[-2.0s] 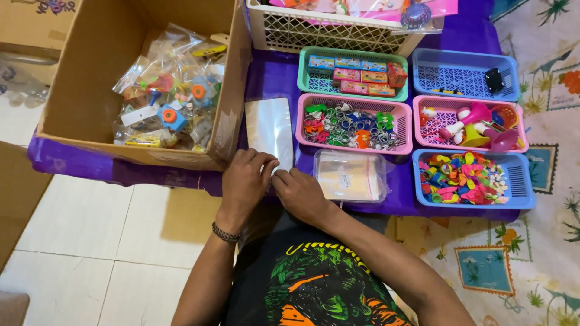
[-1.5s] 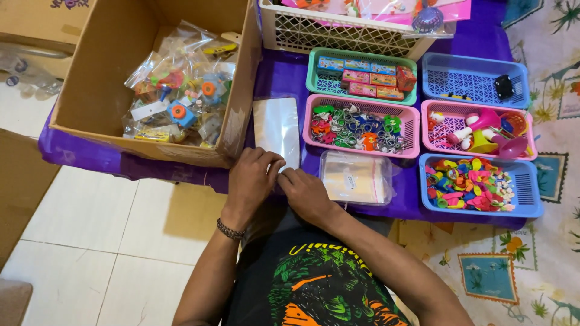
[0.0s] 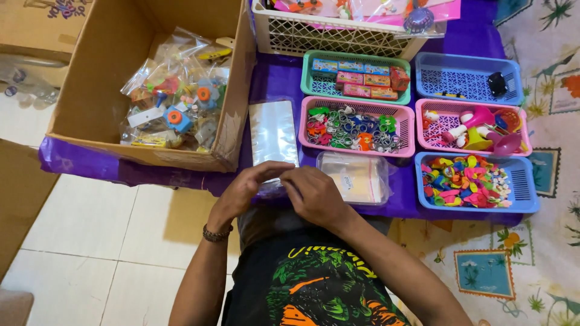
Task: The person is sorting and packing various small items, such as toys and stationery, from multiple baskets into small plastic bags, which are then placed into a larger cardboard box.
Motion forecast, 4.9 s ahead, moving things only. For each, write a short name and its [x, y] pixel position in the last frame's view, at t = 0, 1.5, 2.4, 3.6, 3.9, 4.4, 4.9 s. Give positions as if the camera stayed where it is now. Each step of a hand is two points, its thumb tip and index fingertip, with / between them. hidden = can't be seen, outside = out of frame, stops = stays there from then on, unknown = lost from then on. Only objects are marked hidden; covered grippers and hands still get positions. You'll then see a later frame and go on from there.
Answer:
clear plastic bag: [276, 184] [300, 191] [337, 232] [344, 196] [340, 194] stops
left hand: [247, 182]/[292, 162] [274, 158]/[279, 148] [307, 226]/[309, 178] [327, 190]/[326, 187] [331, 191]/[327, 180] [327, 193]/[324, 186] [329, 193]/[327, 186]
right hand: [282, 182]/[280, 178] [335, 191]/[332, 173] [377, 226]/[379, 232] [385, 192]/[390, 183] [351, 197]/[358, 186] [349, 204]/[369, 176] [347, 204]/[375, 183]

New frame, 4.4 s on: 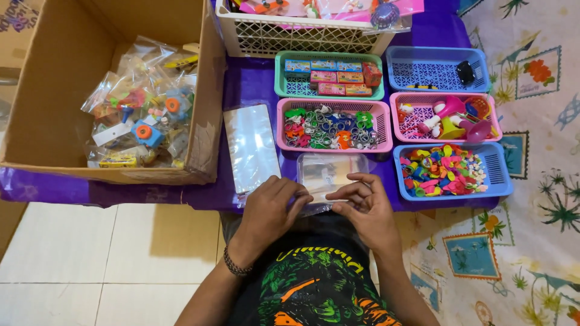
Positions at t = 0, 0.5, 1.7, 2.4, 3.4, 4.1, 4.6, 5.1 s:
clear plastic bag: [317, 199] [320, 197] [326, 205] [307, 185] [281, 181] [281, 181] [287, 184] [269, 177]
left hand: [309, 198]/[305, 190] [311, 198]/[308, 191] [319, 200]/[321, 193] [268, 186]/[246, 159] [262, 168]/[267, 152] [250, 162]/[256, 158] [252, 152]/[257, 159] [262, 175]/[269, 144]
right hand: [332, 207]/[350, 176] [330, 206]/[357, 182] [323, 221]/[323, 198] [357, 204]/[313, 169] [305, 232]/[302, 197] [308, 247]/[313, 177] [307, 231]/[298, 203] [302, 249]/[301, 190]

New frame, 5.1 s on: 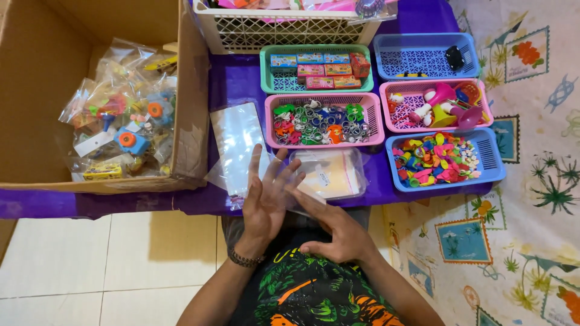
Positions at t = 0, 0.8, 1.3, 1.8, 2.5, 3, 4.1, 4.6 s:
clear plastic bag: [258, 179] [259, 186] [257, 187] [265, 185] [262, 186] [239, 168] [256, 182] [264, 179]
small red box: [360, 64] [360, 64] [359, 65] [371, 76] [365, 159] [373, 167] [378, 175] [384, 175]
left hand: [251, 179]/[258, 145] [239, 165]/[251, 152] [239, 166]/[250, 154] [248, 163]/[264, 153] [246, 164]/[263, 152] [240, 168]/[233, 136] [248, 172]/[250, 144] [253, 172]/[256, 145]
right hand: [297, 251]/[292, 191] [381, 81]/[384, 69] [364, 75]/[365, 60] [366, 92]/[373, 83] [370, 181]/[371, 157] [373, 186]/[369, 159] [368, 206]/[375, 149] [363, 200]/[400, 145]

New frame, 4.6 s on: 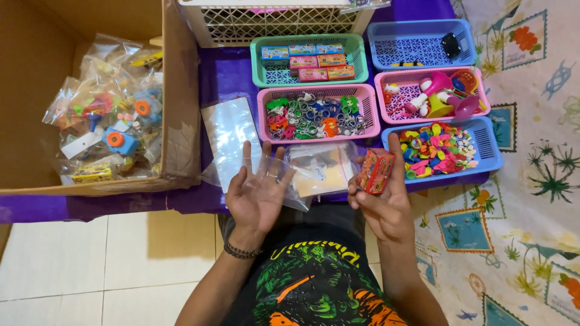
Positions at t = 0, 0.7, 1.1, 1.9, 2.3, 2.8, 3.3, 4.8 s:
clear plastic bag: [256, 177] [247, 177] [258, 174] [270, 175] [298, 177] [294, 174] [294, 181] [311, 187]
small red box: [375, 171] [325, 196] [347, 179] [342, 177] [322, 176] [287, 174] [281, 178] [315, 198]
left hand: [244, 170]/[248, 142] [269, 188]/[235, 143] [269, 188]/[247, 140] [275, 183]/[264, 139] [289, 177]/[296, 149] [304, 178]/[303, 157] [315, 187]/[310, 162] [307, 178]/[300, 154]
right hand: [357, 195]/[394, 137] [335, 210]/[337, 184] [365, 193]/[367, 176] [353, 185]/[365, 165] [346, 182]/[347, 178] [313, 227]/[310, 182] [324, 224]/[317, 179] [325, 190]/[333, 173]

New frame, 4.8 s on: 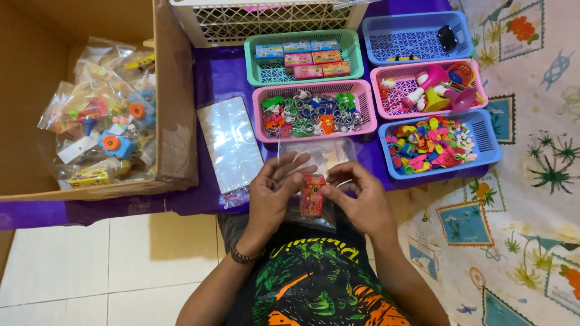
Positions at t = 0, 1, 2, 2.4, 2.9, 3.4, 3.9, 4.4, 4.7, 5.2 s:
clear plastic bag: [308, 186] [311, 182] [309, 180] [308, 179] [304, 182] [307, 180] [302, 194] [308, 188] [309, 189] [324, 192]
small red box: [313, 196] [312, 194] [309, 195] [308, 193] [299, 193] [311, 195] [302, 210] [306, 202] [309, 205] [324, 201]
left hand: [303, 177]/[296, 152] [324, 188]/[305, 156] [290, 170]/[298, 156] [275, 151]/[276, 148] [289, 159]/[284, 150] [310, 155]/[305, 154] [293, 155]/[278, 115] [289, 198]/[297, 159] [294, 181]/[300, 164] [278, 176]/[288, 160]
right hand: [322, 188]/[330, 170] [327, 166]/[332, 150] [331, 168]/[335, 152] [323, 182]/[326, 166] [317, 176]/[316, 169] [319, 184]/[317, 177] [311, 186]/[307, 180] [325, 176]/[322, 170] [325, 176]/[322, 163] [339, 174]/[337, 171]

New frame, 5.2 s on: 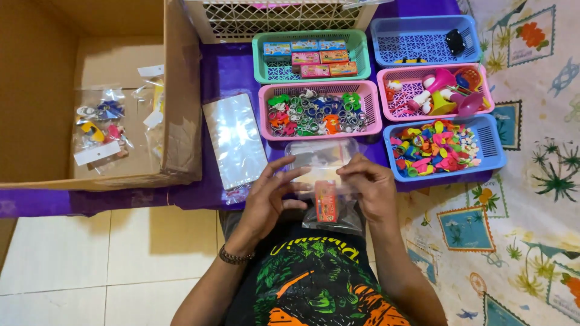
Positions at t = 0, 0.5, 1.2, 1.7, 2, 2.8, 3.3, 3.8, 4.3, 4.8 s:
clear plastic bag: [326, 192] [320, 198] [215, 167] [54, 106] [86, 121] [138, 147] stops
small red box: [326, 201] [318, 201] [218, 169] [66, 111] [93, 125] [137, 148] stops
left hand: [281, 174]/[292, 159] [314, 190]/[315, 175] [209, 171]/[188, 151] [24, 123]/outside [50, 140]/outside [164, 178]/[144, 166] [313, 194]/[314, 183] [285, 181]/[296, 176] [259, 172]/[259, 168] [265, 167]/[265, 163]
right hand: [342, 175]/[341, 171] [340, 177]/[329, 181] [217, 173]/[211, 142] [63, 110]/[72, 77] [85, 145]/[78, 124] [224, 141]/[208, 130] [341, 180]/[337, 172] [342, 177]/[338, 170] [305, 186]/[300, 180] [291, 195]/[286, 190]

